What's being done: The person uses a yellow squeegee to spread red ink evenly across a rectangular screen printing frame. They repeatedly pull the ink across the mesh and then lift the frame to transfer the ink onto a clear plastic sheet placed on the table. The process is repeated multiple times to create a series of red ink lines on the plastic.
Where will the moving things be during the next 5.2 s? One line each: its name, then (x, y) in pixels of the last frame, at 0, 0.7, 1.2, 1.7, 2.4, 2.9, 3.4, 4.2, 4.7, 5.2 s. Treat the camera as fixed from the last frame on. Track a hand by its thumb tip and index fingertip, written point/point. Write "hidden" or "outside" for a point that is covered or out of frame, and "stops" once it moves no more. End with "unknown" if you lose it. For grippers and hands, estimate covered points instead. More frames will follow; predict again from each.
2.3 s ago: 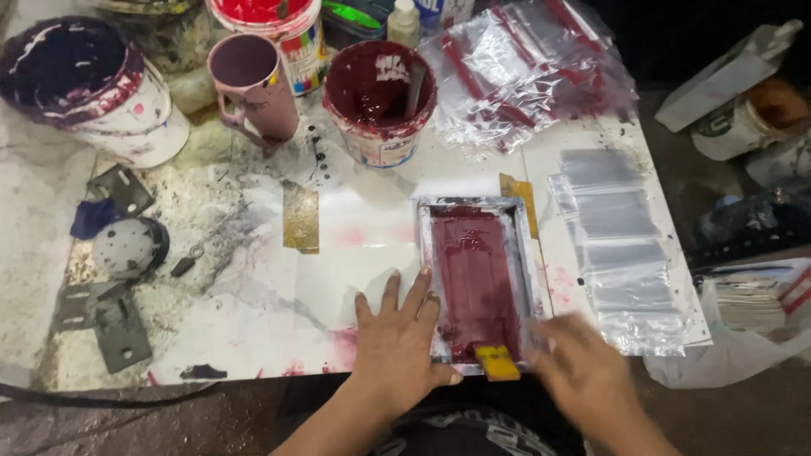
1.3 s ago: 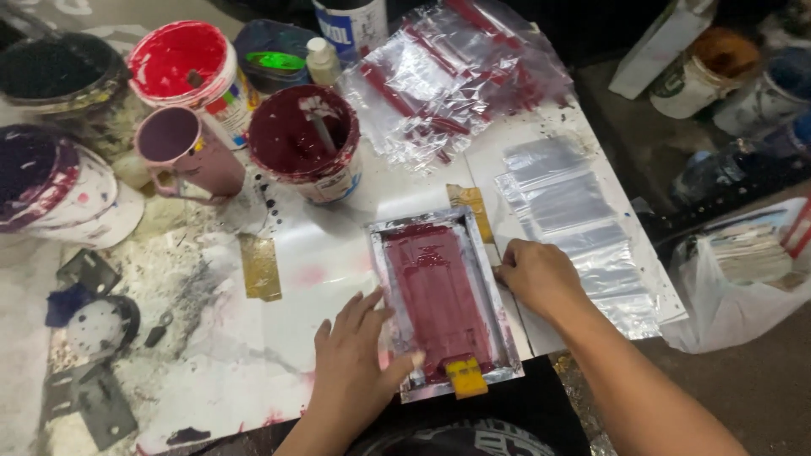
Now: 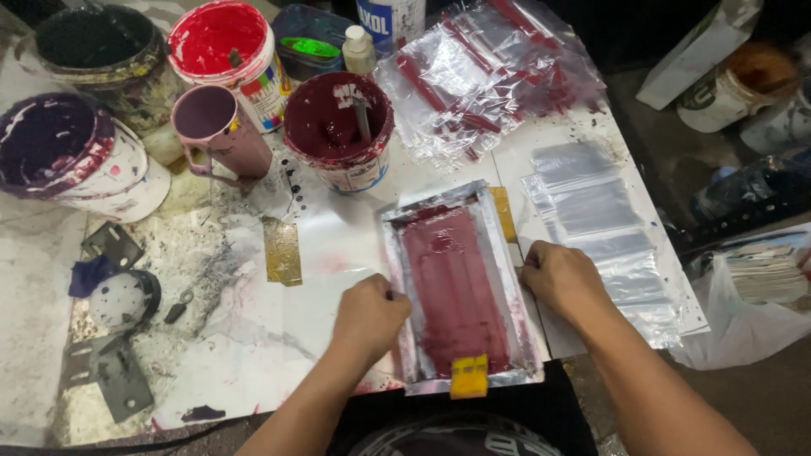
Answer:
rectangular metal screen printing frame: (459, 289) (386, 302) (401, 301) (396, 302) (400, 303) stops
left hand: (399, 303)/(391, 302) (330, 312)/(322, 309) (343, 311)/(337, 315) (340, 314)/(333, 320) (341, 314)/(337, 321) (341, 316)/(336, 326) stops
right hand: (523, 272)/(529, 273) (523, 271)/(522, 271) (487, 373)/(483, 356) (478, 395)/(475, 374) stops

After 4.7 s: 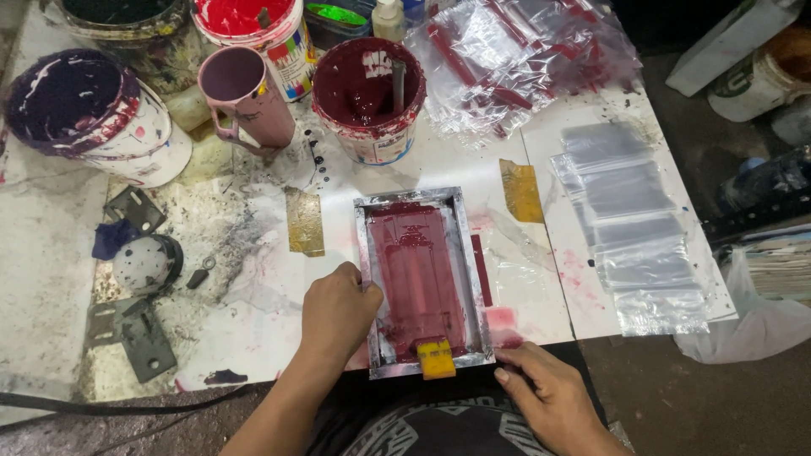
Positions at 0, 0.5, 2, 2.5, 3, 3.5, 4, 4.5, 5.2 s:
yellow squeegee: (436, 358) (436, 358) (394, 236) (388, 246) (412, 308) (392, 232) (408, 350) (394, 229) (412, 341)
left hand: (364, 291)/(359, 300) (366, 290)/(359, 301) (416, 366)/(374, 288) stops
right hand: (500, 375)/(496, 351) (501, 373)/(497, 351) (411, 235)/(406, 229) (402, 249)/(422, 252) (432, 310)/(428, 318) (409, 230)/(413, 229) (436, 342)/(440, 351) (414, 228)/(412, 226) (434, 340)/(439, 341)

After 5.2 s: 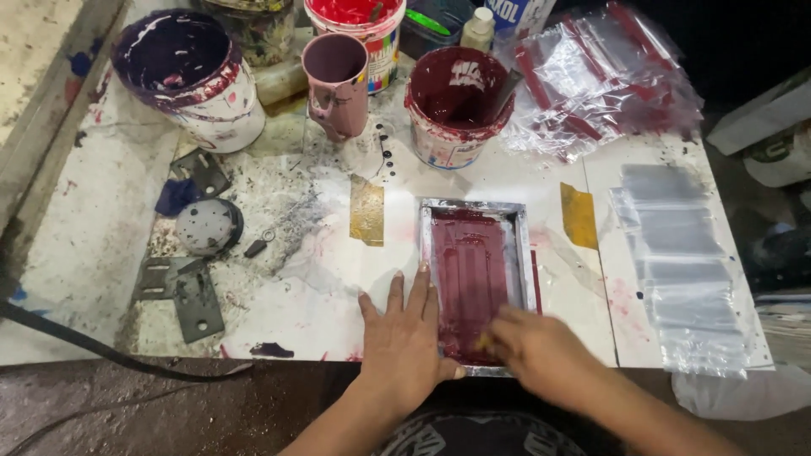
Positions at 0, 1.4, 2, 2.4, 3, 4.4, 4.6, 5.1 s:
yellow squeegee: (487, 342) (477, 301) (481, 253) (474, 289) (482, 361) (490, 366) stops
left hand: (466, 370)/(433, 287) (464, 370)/(433, 285) (465, 370)/(432, 286) (465, 370)/(432, 285) (460, 369)/(432, 286) (439, 286)/(419, 288) stops
right hand: (490, 346)/(494, 348) (476, 302)/(476, 297) (485, 252)/(483, 251) (485, 294)/(470, 279) (484, 370)/(487, 368) (595, 291)/(606, 307) (595, 290)/(607, 308) (589, 288)/(605, 305)

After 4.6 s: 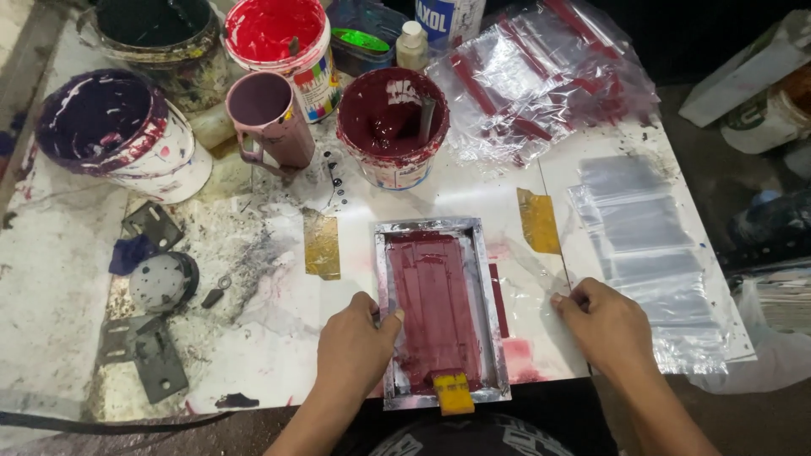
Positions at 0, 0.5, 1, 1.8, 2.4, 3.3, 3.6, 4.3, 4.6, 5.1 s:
rectangular metal screen printing frame: (441, 312) (440, 312) (441, 313) (410, 304) (355, 315) (379, 314) (371, 316) stops
left hand: (397, 311)/(378, 319) (395, 316)/(378, 321) (393, 314)/(379, 322) (356, 309)/(351, 324) (305, 322)/(298, 340) (329, 321)/(316, 339) (320, 324)/(307, 343) (320, 322)/(309, 338) (319, 323)/(308, 342) (319, 326)/(306, 345)
right hand: (559, 298)/(574, 314) (552, 296)/(572, 311) (554, 297)/(575, 310) (555, 296)/(573, 310) (544, 333)/(551, 325) (459, 425)/(450, 384) (454, 432)/(444, 386) stops

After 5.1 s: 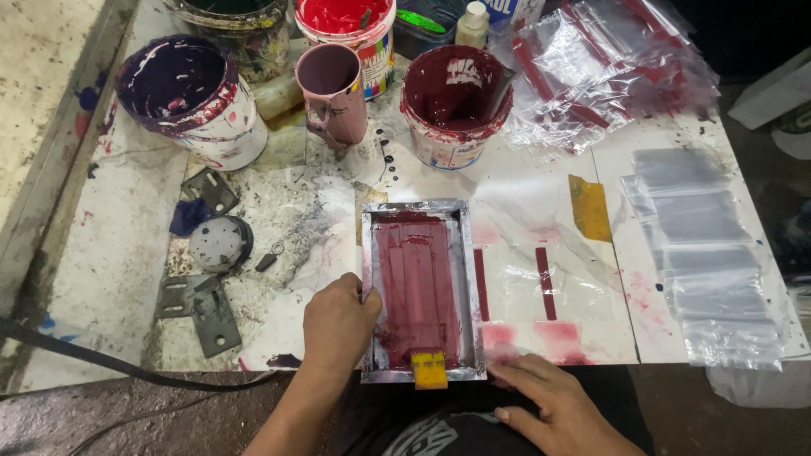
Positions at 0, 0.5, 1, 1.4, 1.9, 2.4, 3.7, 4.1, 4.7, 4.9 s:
yellow squeegee: (428, 370) (428, 370) (428, 370) (428, 370) (413, 360) (412, 348) (406, 310) (400, 222) (413, 353) (415, 307)
left hand: (369, 295)/(356, 312) (370, 296)/(358, 312) (372, 295)/(359, 307) (364, 300)/(345, 275) (403, 377)/(370, 295) (404, 385)/(373, 294) stops
right hand: (501, 409)/(490, 364) (501, 409)/(490, 366) (501, 407)/(490, 362) (488, 391)/(481, 359) (423, 358)/(422, 346) (426, 350)/(426, 343) (438, 317)/(418, 302) (412, 219)/(420, 218) (435, 353)/(432, 351) (419, 301)/(432, 314)

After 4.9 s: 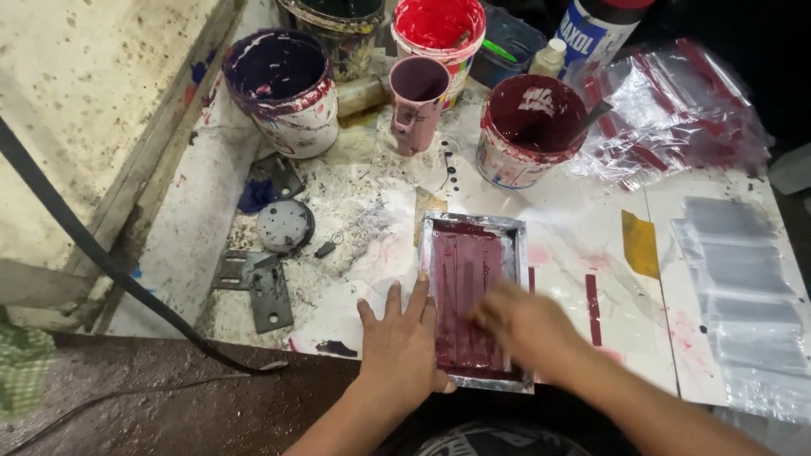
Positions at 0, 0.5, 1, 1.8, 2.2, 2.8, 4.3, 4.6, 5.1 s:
yellow squeegee: (482, 314) (456, 297) (473, 228) (489, 283) (472, 233) (477, 236) (468, 269) (472, 366) (480, 228)
right hand: (478, 310)/(487, 325) (466, 298)/(455, 295) (478, 228)/(481, 225) (492, 286)/(491, 289) (475, 238)/(471, 234) (486, 244)/(490, 240) (476, 276)/(480, 275) (483, 368)/(489, 371) (483, 233)/(482, 215)

